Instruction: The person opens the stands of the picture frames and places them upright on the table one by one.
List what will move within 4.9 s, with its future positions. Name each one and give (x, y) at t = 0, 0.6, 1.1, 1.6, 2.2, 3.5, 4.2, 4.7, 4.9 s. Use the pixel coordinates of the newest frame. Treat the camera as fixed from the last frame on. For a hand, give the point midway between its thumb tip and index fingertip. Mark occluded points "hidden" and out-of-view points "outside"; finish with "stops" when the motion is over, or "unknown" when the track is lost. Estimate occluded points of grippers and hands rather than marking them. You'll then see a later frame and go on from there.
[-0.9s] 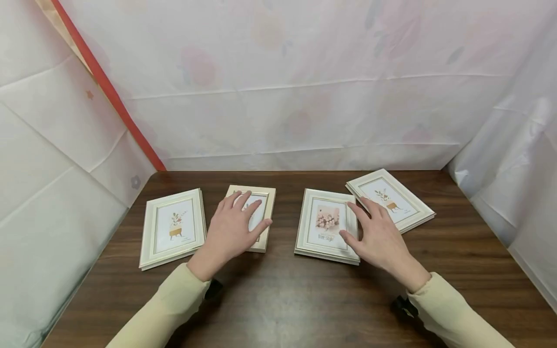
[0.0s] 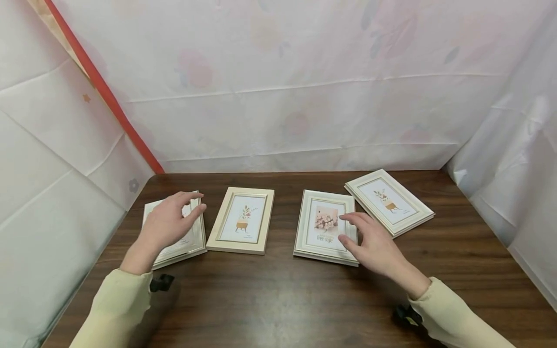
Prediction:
white picture frame with plant print: (172, 230) (172, 230) (172, 230) (172, 230) (173, 231) (170, 228) (169, 225) (167, 223) (165, 222)
left hand: (194, 202) (163, 197) (147, 202) (144, 206) (143, 210) (137, 203) (132, 193) (128, 189) (126, 187)
right hand: (333, 229) (328, 238) (322, 249) (319, 256) (320, 256) (342, 233) (368, 217) (376, 215) (376, 215)

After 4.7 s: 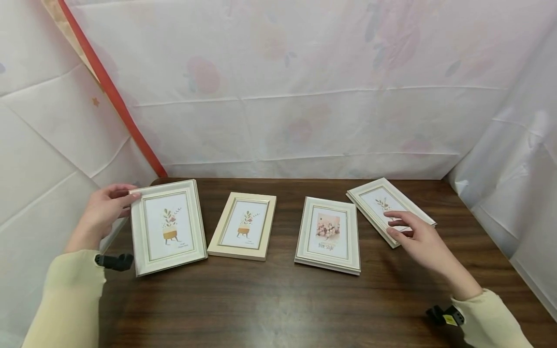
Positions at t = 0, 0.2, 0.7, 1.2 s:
white picture frame with plant print: (169, 225) (168, 224) (165, 213) (177, 202)
left hand: (131, 191) (129, 188) (122, 176) (132, 166)
right hand: (379, 222) (378, 222) (368, 228) (357, 236)

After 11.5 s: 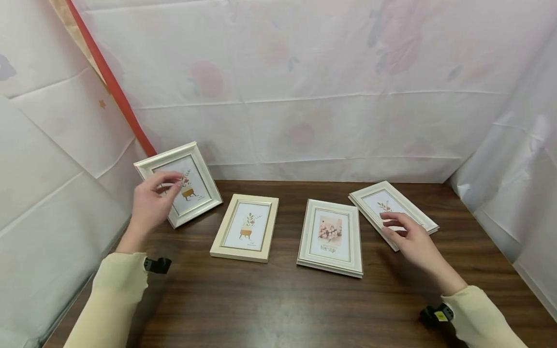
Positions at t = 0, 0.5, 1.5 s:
left hand: (173, 179) (212, 198) (228, 198)
right hand: (375, 222) (380, 221) (357, 245)

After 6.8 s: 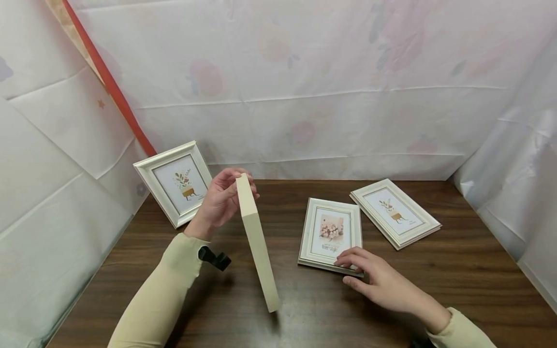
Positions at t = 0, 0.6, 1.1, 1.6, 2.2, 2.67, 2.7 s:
cream picture frame with plant print: (257, 240) (269, 247) (279, 251) (281, 252) (277, 253) stops
left hand: (232, 180) (245, 186) (255, 189) stops
right hand: (333, 274) (310, 270) (288, 250) (279, 251) (285, 251) (293, 246) (293, 246)

